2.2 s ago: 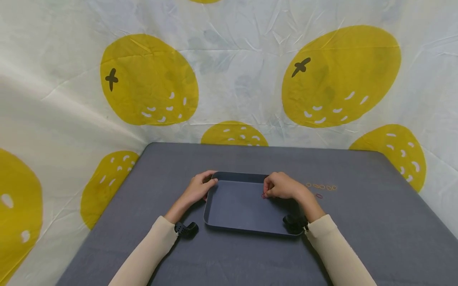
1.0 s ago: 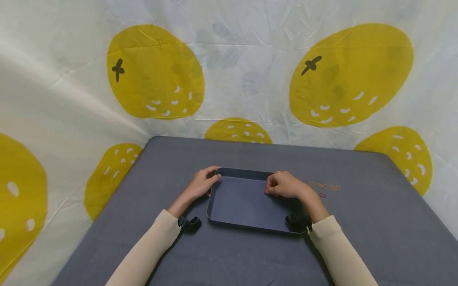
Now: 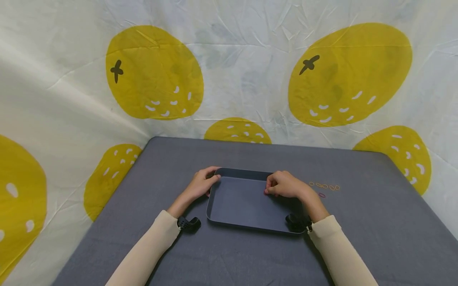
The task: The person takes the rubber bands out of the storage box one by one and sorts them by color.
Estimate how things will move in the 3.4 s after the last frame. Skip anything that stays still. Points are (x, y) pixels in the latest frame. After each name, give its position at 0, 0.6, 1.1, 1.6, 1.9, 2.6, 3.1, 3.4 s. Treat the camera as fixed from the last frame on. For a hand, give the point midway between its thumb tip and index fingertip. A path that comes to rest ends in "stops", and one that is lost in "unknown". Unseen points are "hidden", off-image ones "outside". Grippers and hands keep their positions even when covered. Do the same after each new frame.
red rubber band: (266, 192) (265, 192) (264, 191) (264, 192) (264, 192) (268, 188) (299, 178) (325, 188)
right hand: (272, 194) (271, 193) (271, 193) (270, 193) (270, 194) (274, 188) (305, 181) (333, 190)

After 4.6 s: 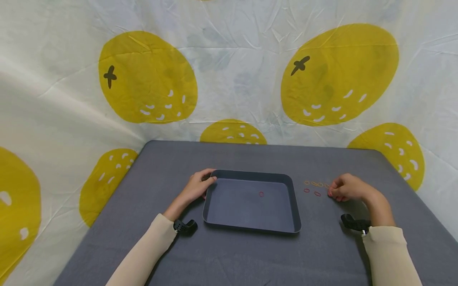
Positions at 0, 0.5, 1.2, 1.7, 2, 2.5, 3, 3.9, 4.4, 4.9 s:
right hand: (336, 196) (338, 195) (330, 189) (315, 191) stops

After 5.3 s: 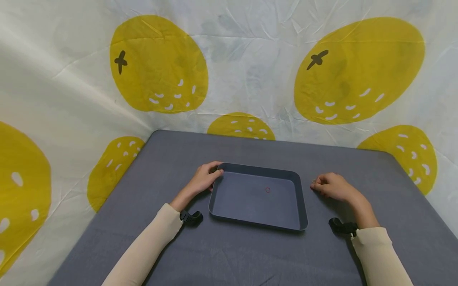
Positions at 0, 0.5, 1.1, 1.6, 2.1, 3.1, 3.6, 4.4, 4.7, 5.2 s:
red rubber band: (267, 190) (267, 190) (267, 190) (267, 190) (267, 190) (270, 190) (274, 186) (314, 180) (332, 182) (342, 192)
right hand: (321, 189) (322, 187) (309, 175) (279, 174) unknown

